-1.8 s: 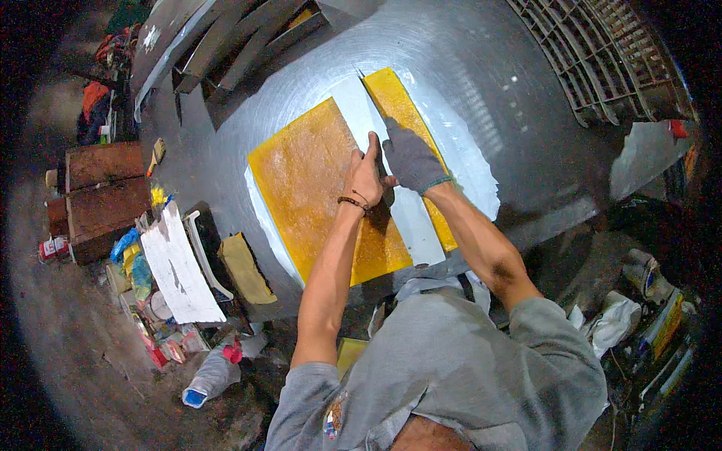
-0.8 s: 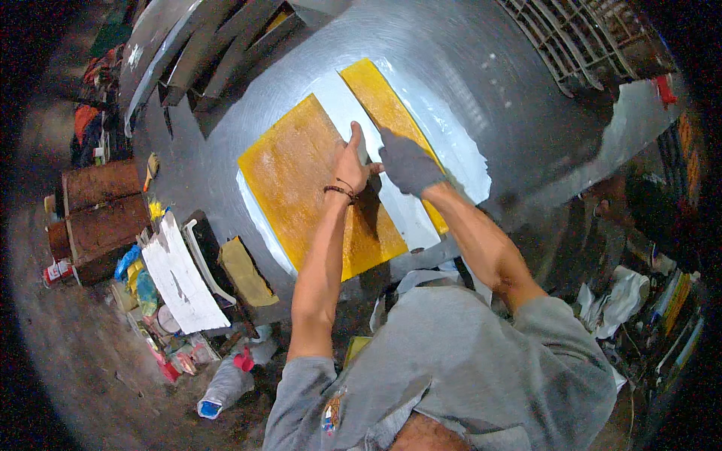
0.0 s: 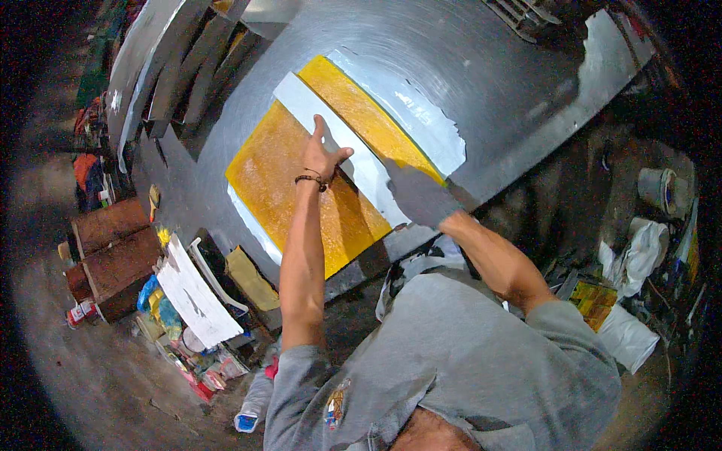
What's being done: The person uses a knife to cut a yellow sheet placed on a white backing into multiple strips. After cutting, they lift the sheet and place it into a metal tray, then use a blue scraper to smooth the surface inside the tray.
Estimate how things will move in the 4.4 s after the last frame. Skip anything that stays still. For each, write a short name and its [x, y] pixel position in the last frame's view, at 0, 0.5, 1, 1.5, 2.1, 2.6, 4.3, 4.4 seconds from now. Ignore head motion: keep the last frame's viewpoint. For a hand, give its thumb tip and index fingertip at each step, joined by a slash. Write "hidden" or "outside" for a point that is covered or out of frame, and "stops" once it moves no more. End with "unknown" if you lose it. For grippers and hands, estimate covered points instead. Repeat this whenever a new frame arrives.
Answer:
long kitchen knife: [378, 157] [393, 174] [411, 196] [433, 223] [430, 218] [485, 255] [397, 226] [408, 232]
white straightedge strip: [344, 145] [344, 146] [347, 149] [347, 151] [347, 151] [350, 149] [362, 196] [362, 196]
left hand: [351, 153]/[315, 117] [349, 152]/[314, 117] [348, 152]/[312, 116] [346, 150]/[309, 117] [347, 147]/[311, 115] [348, 148]/[315, 114] [284, 129]/[277, 115] [298, 135]/[290, 118]
right hand: [392, 185]/[391, 168] [408, 203]/[404, 183] [425, 226]/[420, 201] [443, 254]/[439, 227] [435, 245]/[435, 219] [499, 284]/[499, 262] [386, 274]/[392, 269] [393, 273]/[399, 269]

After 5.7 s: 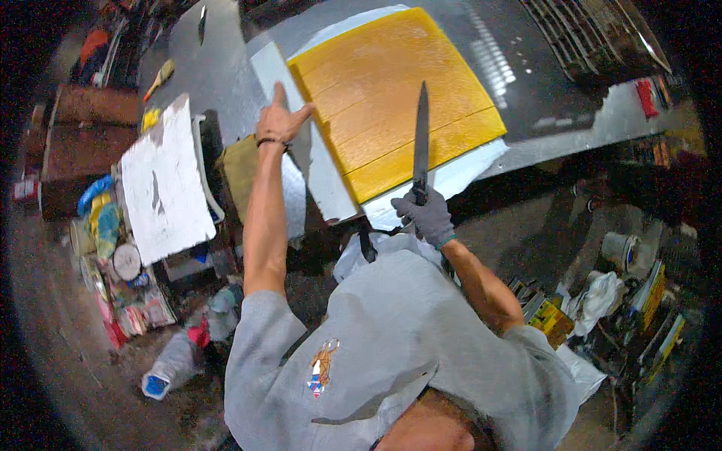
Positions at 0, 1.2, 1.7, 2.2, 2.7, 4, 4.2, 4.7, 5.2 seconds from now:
long kitchen knife: [422, 144] [407, 140] [404, 140] [403, 140] [405, 140] [333, 83] [320, 77] stops
white straightedge strip: [302, 135] [343, 118] [341, 118] [342, 117] [342, 118] [334, 125] stops
left hand: [312, 107]/[276, 83] [347, 96]/[313, 78] [346, 95]/[312, 79] [348, 96]/[313, 78] [352, 102]/[315, 77] [349, 138]/[314, 98] [343, 143]/[312, 99] [343, 148]/[314, 101] [343, 149]/[315, 99]
right hand: [395, 200]/[406, 202] [383, 198]/[394, 197] [383, 195]/[393, 196] [380, 196]/[392, 198] [382, 193]/[393, 198] [347, 119]/[355, 101] [330, 104]/[336, 86] [322, 101]/[329, 88] [326, 106]/[332, 97]

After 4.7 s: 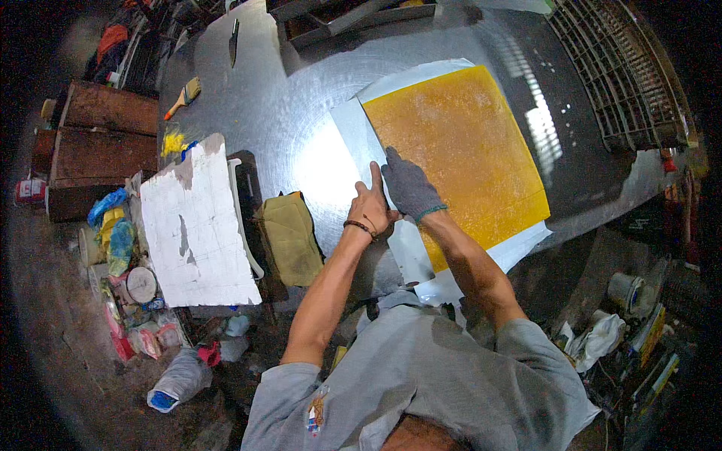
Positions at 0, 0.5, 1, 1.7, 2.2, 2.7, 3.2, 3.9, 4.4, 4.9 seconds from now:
long kitchen knife: [378, 138] [381, 142] [384, 150] [405, 199] [410, 212] [420, 238] [430, 273] [435, 277] [431, 285] [462, 265]
white straightedge strip: [381, 192] [383, 193] [382, 193] [376, 195] [370, 194] [369, 196] [369, 193] [371, 192] [366, 191] [373, 189]
left hand: [397, 219]/[369, 163] [396, 219]/[371, 161] [391, 213]/[370, 157] [386, 211]/[361, 156] [381, 207]/[357, 151] [380, 202]/[353, 147] [377, 200]/[352, 146] [379, 198]/[354, 146] [373, 195]/[350, 143] [384, 197]/[355, 145]
right hand: [383, 169]/[388, 153] [386, 176]/[390, 163] [389, 183]/[393, 172] [407, 221]/[410, 212] [411, 238]/[415, 229] [421, 267]/[423, 253] [431, 297]/[434, 278] [436, 304]/[438, 284] [435, 311]/[437, 291] [455, 317]/[462, 307]

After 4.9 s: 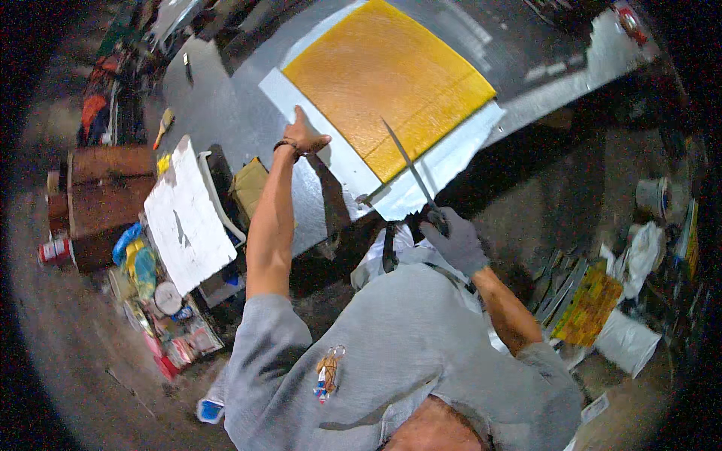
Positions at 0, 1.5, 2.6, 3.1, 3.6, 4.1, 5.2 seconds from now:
long kitchen knife: [413, 169] [418, 106] [422, 109] [415, 104] [321, 69] [315, 69] [331, 84]
white straightedge strip: [319, 136] [344, 108] [349, 107] [351, 107] [343, 115] stops
left hand: [329, 139]/[292, 107] [363, 99]/[326, 85] [369, 108]/[332, 80] [369, 114]/[334, 84] [362, 123]/[326, 89] [360, 130]/[325, 93] [352, 133]/[323, 91]
right hand: [425, 227]/[435, 217] [412, 162]/[421, 166] [411, 161]/[418, 166] [417, 155]/[426, 157] [349, 96]/[348, 74] [326, 87]/[332, 73] [341, 104]/[343, 91]

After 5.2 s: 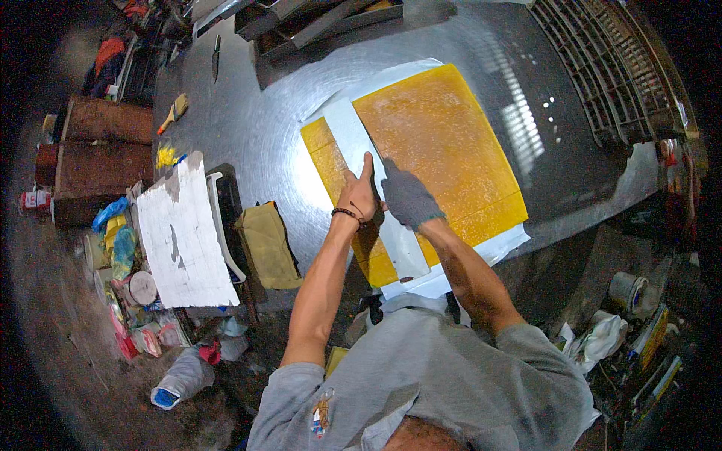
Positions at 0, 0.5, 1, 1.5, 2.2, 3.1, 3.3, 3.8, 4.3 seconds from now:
long kitchen knife: [378, 153] [381, 157] [393, 183] [407, 220] [419, 246] [435, 282] [432, 278] [453, 331] [456, 210]
left hand: [380, 208]/[365, 152] [377, 204]/[362, 151] [376, 205]/[361, 150] [373, 202]/[356, 147] [371, 200]/[354, 144] [369, 200]/[351, 144] [370, 199]/[354, 143] [374, 197]/[356, 143] [381, 197]/[362, 143]
right hand: [382, 181]/[387, 163] [384, 193]/[392, 171] [398, 215]/[402, 198] [412, 250]/[417, 230] [422, 280]/[426, 256] [434, 314]/[439, 290] [433, 307]/[438, 284] [455, 353]/[461, 338] [438, 263]/[442, 255]

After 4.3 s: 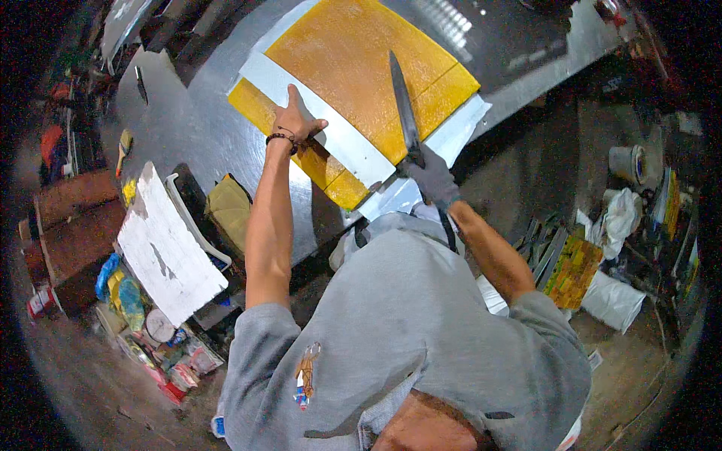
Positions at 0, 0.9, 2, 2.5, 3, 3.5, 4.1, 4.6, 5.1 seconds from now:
long kitchen knife: [404, 107] [424, 94] [426, 94] [433, 89] [418, 87] [330, 48] [310, 55] [311, 52] [317, 57]
white straightedge strip: [317, 121] [344, 92] [341, 88] [346, 87] [341, 89] [342, 96] [337, 104] stops
left hand: [325, 126]/[289, 87] [362, 79]/[314, 66] [367, 79]/[314, 65] [366, 89]/[318, 64] [362, 94]/[317, 66] [357, 102]/[312, 72] [345, 116]/[309, 79] [347, 116]/[309, 77] [339, 113]/[306, 77]
right hand: [408, 166]/[410, 158] [417, 155]/[422, 154] [420, 150]/[424, 152] [423, 147]/[428, 149] [425, 143]/[431, 145] [364, 77]/[356, 54] [323, 76]/[330, 68] [328, 75]/[329, 65] [335, 77]/[332, 68]

